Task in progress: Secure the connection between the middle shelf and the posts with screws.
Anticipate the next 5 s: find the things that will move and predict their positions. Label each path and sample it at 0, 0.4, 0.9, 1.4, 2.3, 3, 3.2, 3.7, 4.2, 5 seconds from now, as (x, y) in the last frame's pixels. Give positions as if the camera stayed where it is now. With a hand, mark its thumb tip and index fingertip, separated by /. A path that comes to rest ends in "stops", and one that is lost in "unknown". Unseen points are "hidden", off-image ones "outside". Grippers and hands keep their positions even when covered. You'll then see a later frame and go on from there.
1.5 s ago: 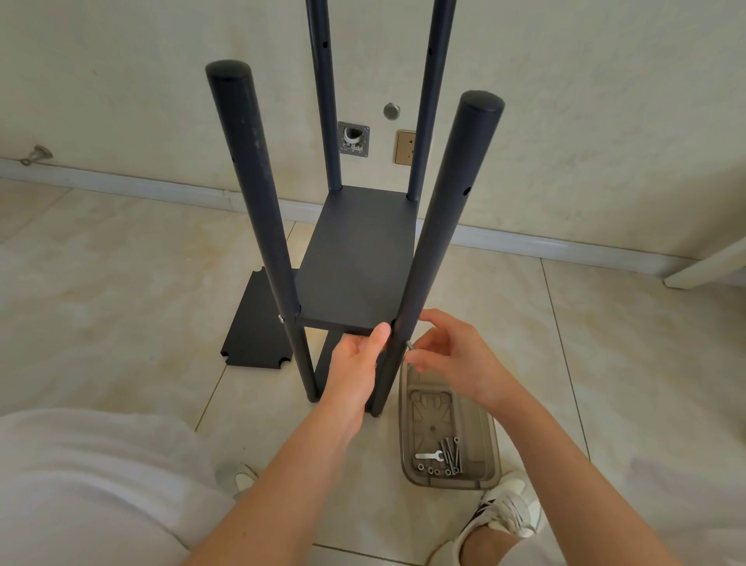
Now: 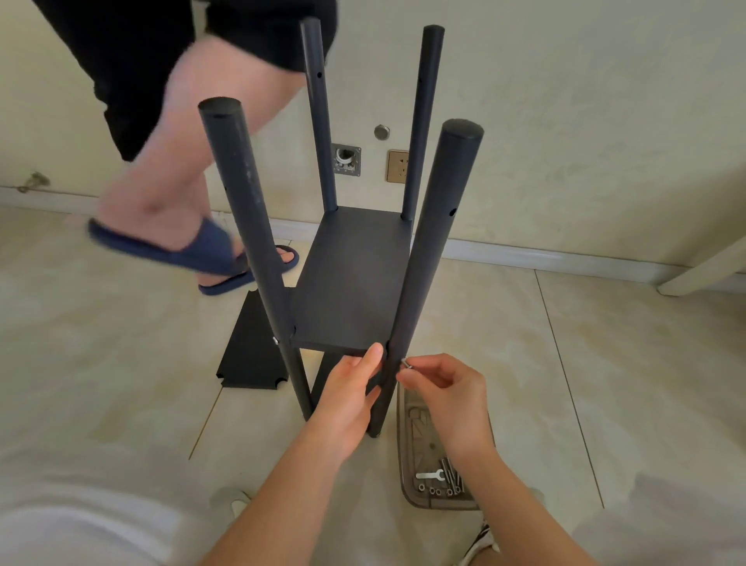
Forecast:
right hand: (403, 373)/(406, 364) (403, 365)/(410, 362) (402, 365)/(408, 361) (401, 364)/(405, 358) (408, 365)/(408, 361) (407, 367)/(406, 363) (408, 367)/(410, 359) (404, 366)/(409, 332) (402, 363)/(392, 341) (401, 357)/(386, 342)

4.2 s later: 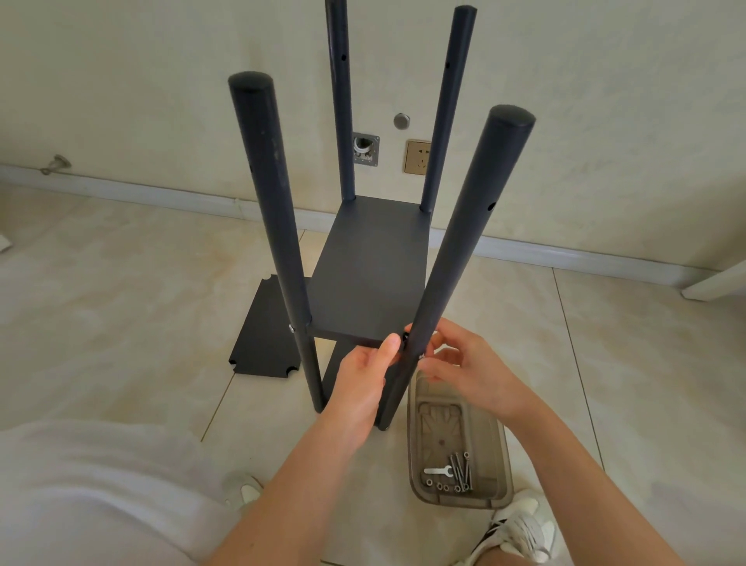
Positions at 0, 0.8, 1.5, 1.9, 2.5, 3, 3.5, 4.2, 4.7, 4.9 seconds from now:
silver screw: (421, 357) (419, 352) (408, 354) (411, 354) (406, 353) stops
left hand: (390, 334)/(398, 353) (387, 332)/(390, 342) (389, 360)/(381, 379) (417, 352)/(387, 341) (411, 351)/(397, 307) (408, 350)/(397, 319) (408, 346)/(390, 315) (405, 348)/(392, 310) (408, 349)/(394, 309) (412, 350)/(395, 312)
right hand: (418, 358)/(408, 335) (416, 351)/(402, 336) (405, 350)/(400, 333) (408, 350)/(404, 337) (405, 310)/(394, 325) (425, 323)/(412, 337) (433, 465)/(432, 468) (437, 478)/(431, 468) (436, 455)/(436, 468) (436, 429)/(432, 433)

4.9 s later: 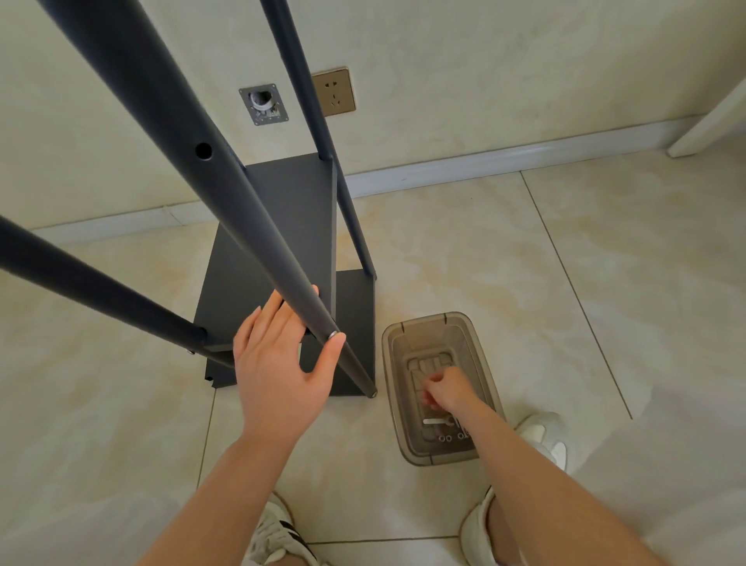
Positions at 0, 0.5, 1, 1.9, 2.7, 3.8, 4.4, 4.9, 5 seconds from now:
black metal shelf rack: (272, 249) (258, 243) (215, 240) (142, 323) (181, 356) (202, 354) (203, 347) stops
silver screw: (333, 335) (333, 325) (281, 310) (152, 398) hidden hidden (220, 422) stops
left hand: (339, 333)/(316, 294) (338, 326)/(315, 298) (282, 305)/(251, 273) (152, 404)/(135, 365) (194, 434)/(189, 412) (221, 424)/(226, 455) (221, 418)/(209, 384) (217, 417)/(227, 385) (218, 417)/(227, 386)
right hand: (426, 385)/(422, 391) (385, 307)/(381, 326) (321, 305)/(313, 326) (267, 358)/(261, 382) (273, 369)/(271, 389) (277, 362)/(279, 382) (275, 357)/(281, 376) (248, 382)/(250, 389) (248, 388)/(247, 394)

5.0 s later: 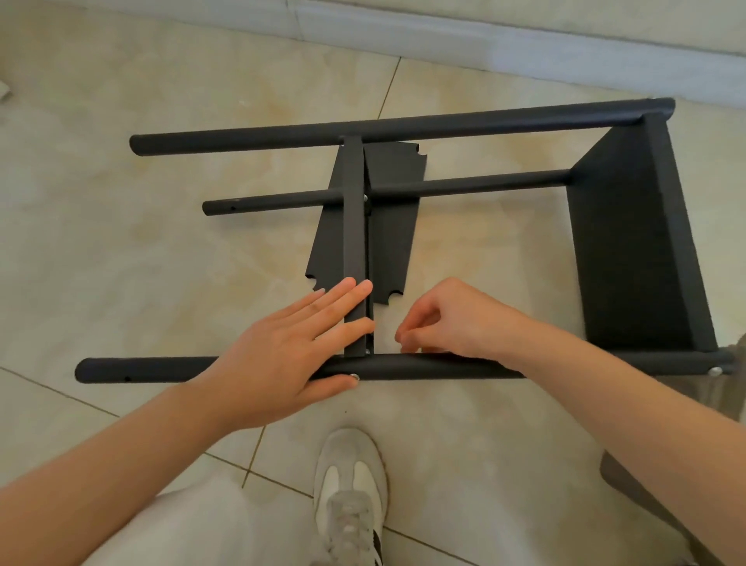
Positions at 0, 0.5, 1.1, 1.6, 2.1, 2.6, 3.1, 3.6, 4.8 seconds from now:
small silver nut: hidden (393, 334) (375, 345) (378, 345) hidden hidden hidden hidden hidden
left hand: (358, 372)/(367, 319) (367, 372)/(385, 314) stops
right hand: (398, 336)/(394, 343) (376, 321)/(388, 337) (359, 330)/(360, 336) (360, 335)/(361, 341) (365, 344)/(366, 346) (364, 347)/(361, 353) (366, 346)/(361, 349) (364, 348)/(357, 355) (366, 349)/(363, 358)

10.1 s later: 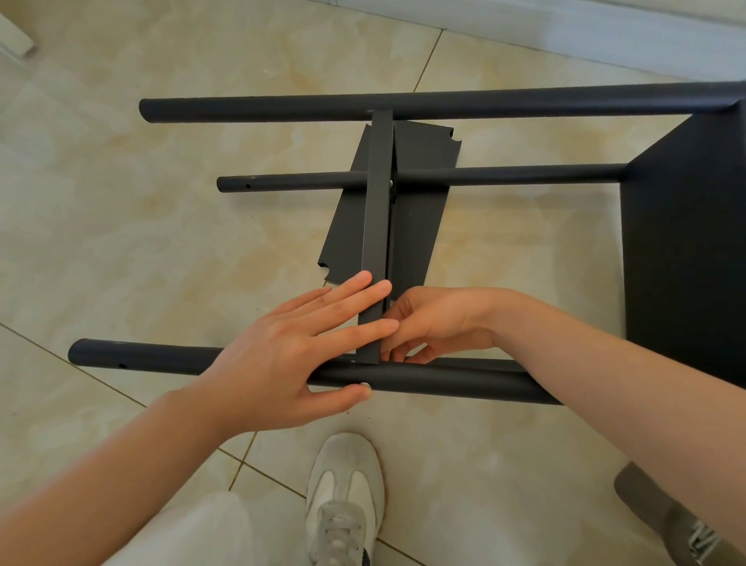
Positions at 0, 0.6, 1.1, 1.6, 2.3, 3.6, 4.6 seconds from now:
black metal shelf rack: (378, 237) (377, 238) (376, 237) (374, 242) (372, 247) outside hidden
silver screw: (366, 385) (365, 385) (365, 385) (364, 386) (369, 383) (393, 190) hidden
left hand: (370, 382)/(392, 317) (370, 380)/(392, 313) (370, 379)/(392, 311) (365, 386)/(376, 328) (288, 343)/(310, 341) outside unknown
right hand: (372, 354)/(372, 365) (371, 354)/(371, 365) (372, 353)/(376, 365) (389, 351)/(379, 362) (421, 378)/(392, 360) (462, 251)/(440, 185) unknown

